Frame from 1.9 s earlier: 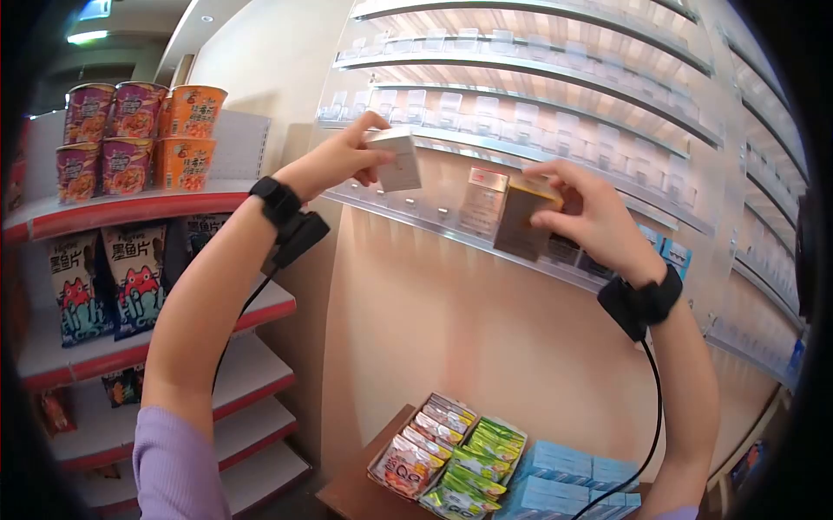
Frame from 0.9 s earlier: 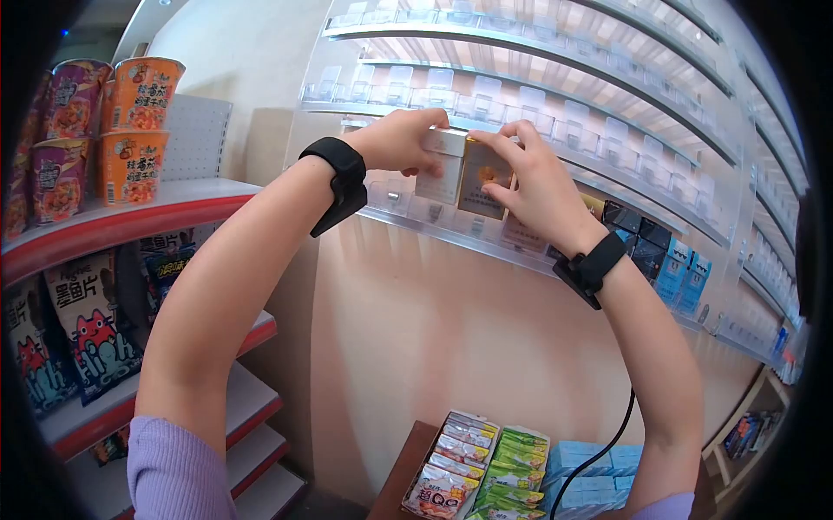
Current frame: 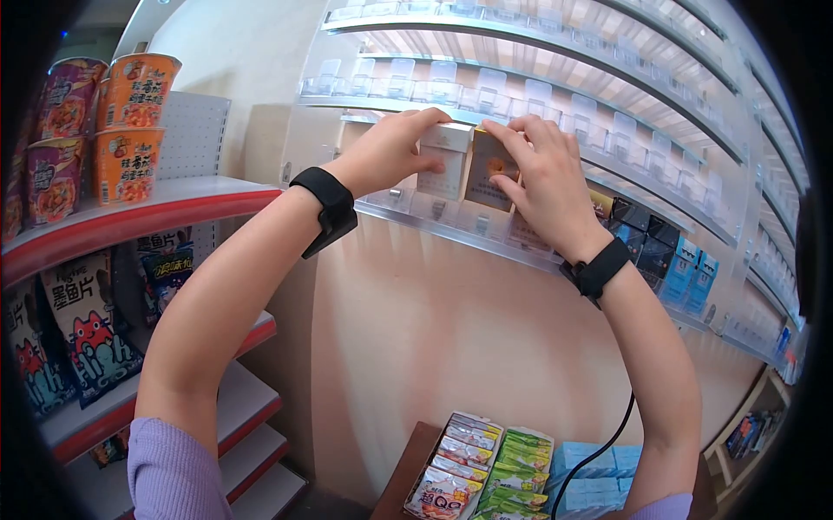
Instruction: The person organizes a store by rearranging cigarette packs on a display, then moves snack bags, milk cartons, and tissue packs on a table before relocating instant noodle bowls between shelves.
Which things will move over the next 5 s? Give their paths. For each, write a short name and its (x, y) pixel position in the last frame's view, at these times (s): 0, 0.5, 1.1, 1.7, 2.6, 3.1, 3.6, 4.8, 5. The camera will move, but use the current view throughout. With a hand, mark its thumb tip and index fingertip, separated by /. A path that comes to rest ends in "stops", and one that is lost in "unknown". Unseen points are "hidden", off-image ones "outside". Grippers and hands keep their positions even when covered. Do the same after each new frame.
white cigarette pack: (444, 161) (443, 160) (441, 163) (441, 162) (439, 183) stops
gold cigarette pack: (492, 170) (490, 170) (489, 172) (492, 170) (491, 176) (486, 194) (494, 186) stops
left hand: (439, 163)/(450, 126) (439, 164)/(453, 122) (437, 167)/(446, 130) (437, 168)/(445, 131) (441, 176)/(449, 151) (436, 174)/(450, 150) (425, 162)/(449, 133) unknown
right hand: (502, 176)/(494, 127) (500, 177)/(489, 129) (500, 180)/(491, 132) (502, 174)/(494, 131) (505, 181)/(498, 135) (500, 194)/(494, 151) (523, 202)/(512, 155) unknown

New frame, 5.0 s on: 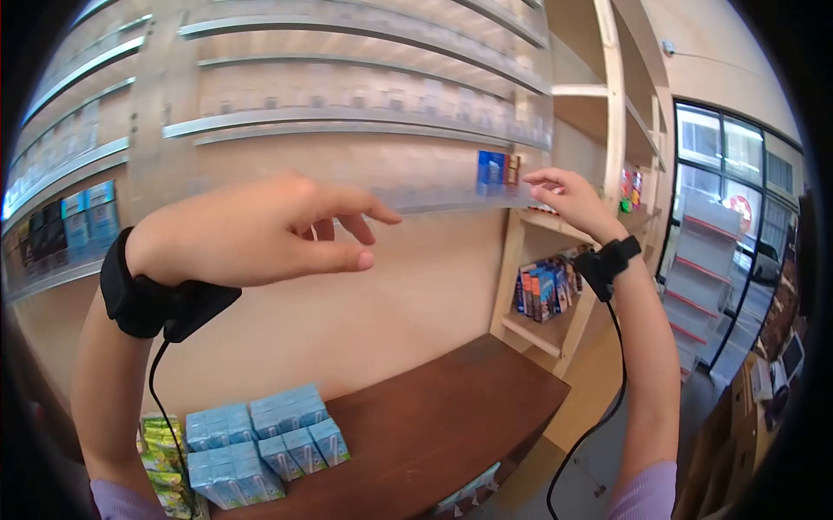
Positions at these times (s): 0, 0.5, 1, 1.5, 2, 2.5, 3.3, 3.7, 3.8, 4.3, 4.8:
dark blue cigarette pack: (491, 173) (491, 173) (492, 174) (495, 166) (522, 165) (481, 189) hidden hidden hidden hidden hidden
red and gold cigarette pack: (513, 173) (513, 173) (504, 175) (509, 175) (532, 158) (496, 190) hidden hidden hidden hidden hidden
left hand: (366, 261)/(382, 226) (506, 183)/(491, 152) (486, 178)/(470, 156) (486, 169)/(479, 149) (511, 169)/(508, 146) (465, 194)/(445, 156) unknown
right hand: (534, 193)/(526, 182) (528, 181)/(523, 157) (507, 174)/(501, 152) (513, 174)/(512, 157) (536, 162)/(535, 147) (505, 188)/(486, 165) unknown

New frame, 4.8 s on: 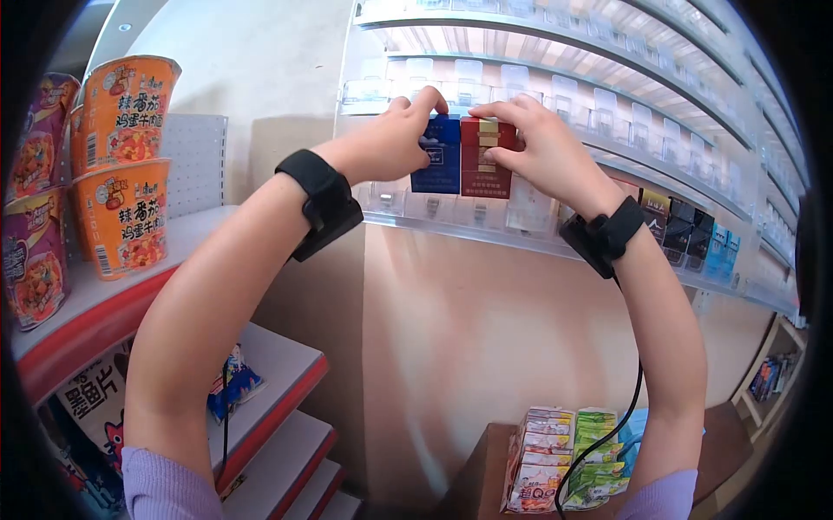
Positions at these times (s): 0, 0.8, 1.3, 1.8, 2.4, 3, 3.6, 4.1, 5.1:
dark blue cigarette pack: (436, 155) (439, 157) (440, 157) (439, 158) (439, 158) (436, 157) (437, 157) (436, 157) (436, 179)
left hand: (421, 154)/(438, 113) (423, 170)/(437, 118) (422, 169)/(441, 113) (422, 171)/(446, 120) (423, 171)/(448, 123) (423, 168)/(443, 124) (425, 169)/(445, 123) (422, 170)/(447, 125) (430, 176)/(448, 142)
right hand: (495, 151)/(480, 115) (489, 185)/(484, 119) stops

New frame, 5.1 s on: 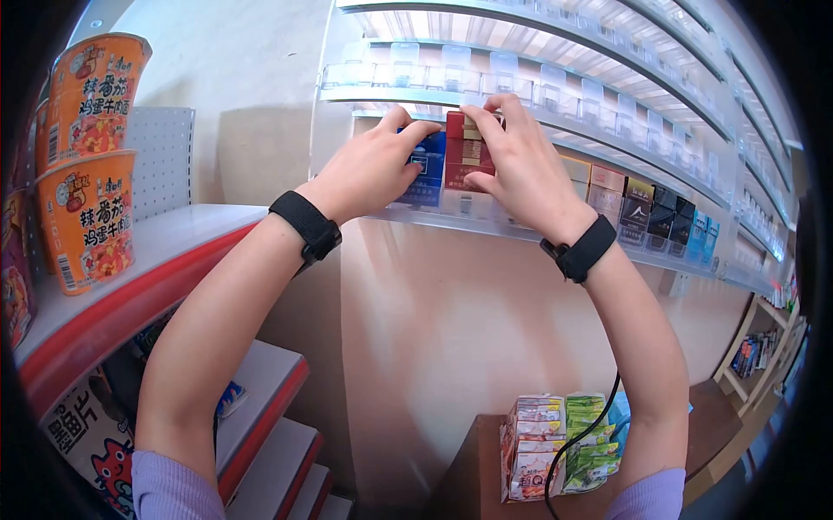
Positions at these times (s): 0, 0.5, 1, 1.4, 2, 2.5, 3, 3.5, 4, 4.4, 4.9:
red and gold cigarette pack: (470, 152) (470, 159) (467, 172) stops
left hand: (416, 165)/(435, 129) (415, 167)/(435, 128) (415, 170)/(429, 126) (417, 169)/(427, 129) (515, 304)/(489, 308) (578, 444)/(569, 449) (551, 506)/(554, 481) (592, 489)/(601, 456) (595, 462)/(590, 432) (595, 457)/(581, 427) (596, 466)/(595, 437)
right hand: (481, 167)/(474, 112) (488, 161)/(472, 118) (490, 167)/(468, 135) (499, 174)/(479, 136) (578, 404)/(572, 363) (694, 494)/(700, 474) (678, 494)/(682, 473) (616, 471)/(621, 451) (616, 468)/(621, 448) (591, 485)/(602, 455) (600, 487)/(619, 451)

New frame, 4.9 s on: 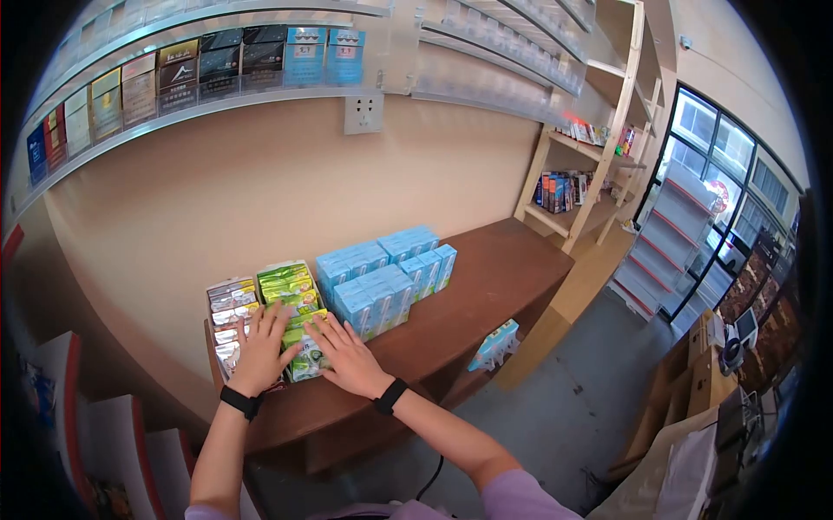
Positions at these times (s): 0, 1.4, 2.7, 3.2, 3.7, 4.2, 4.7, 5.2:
light blue tissue multipack: (495, 346) (495, 346) (495, 346) (495, 346) (500, 348) (504, 350) (509, 354) (533, 408)
left hand: (297, 345)/(281, 312) (282, 440)/(283, 463) (446, 514)/(438, 508) (513, 401)/(505, 396) (490, 350)/(475, 350) (492, 357)/(475, 361) (499, 368)/(474, 372) (555, 434)/(525, 447)
right hand: (321, 367)/(309, 324) (438, 408)/(437, 399) (535, 415)/(529, 411) (542, 346)/(537, 344) (506, 319)/(500, 319) (511, 344)/(505, 343) (519, 349)/(513, 354) (559, 405)/(553, 410)

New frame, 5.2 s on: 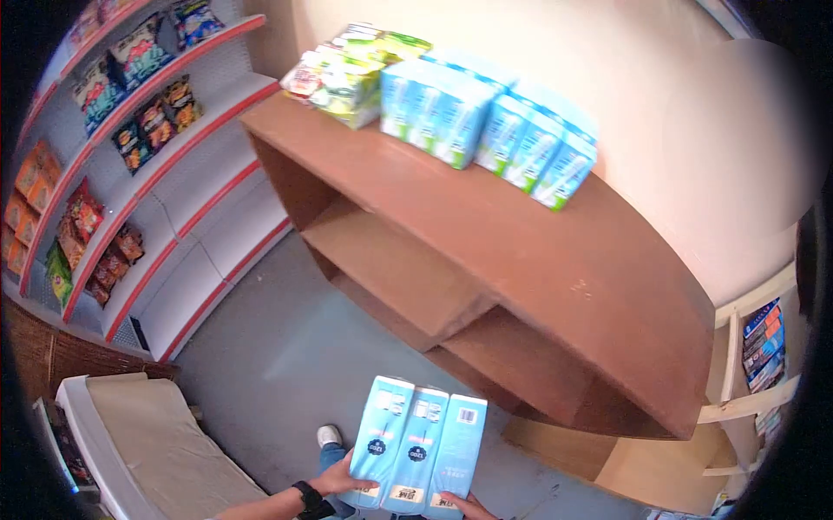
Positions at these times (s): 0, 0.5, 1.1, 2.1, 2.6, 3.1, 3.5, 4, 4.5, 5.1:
light blue tissue multipack: (418, 446) (259, 383) (324, 220) (317, 208) (294, 191) stops
left hand: (380, 486)/(368, 448) (240, 425)/(237, 386) (321, 254)/(325, 230) (344, 234)/(342, 249) (274, 283)/(273, 287) (174, 379)/(181, 381) (122, 368)/(129, 373) (36, 287)/(37, 283) unknown
right hand: (444, 493)/(441, 487) (317, 440)/(331, 431) (378, 279)/(385, 280) (396, 260)/(391, 270) (401, 265)/(408, 283) (299, 281)/(310, 281) (156, 257)/(160, 257) (45, 197)/(47, 193) (35, 189)/(42, 177) (40, 188)/(50, 171)

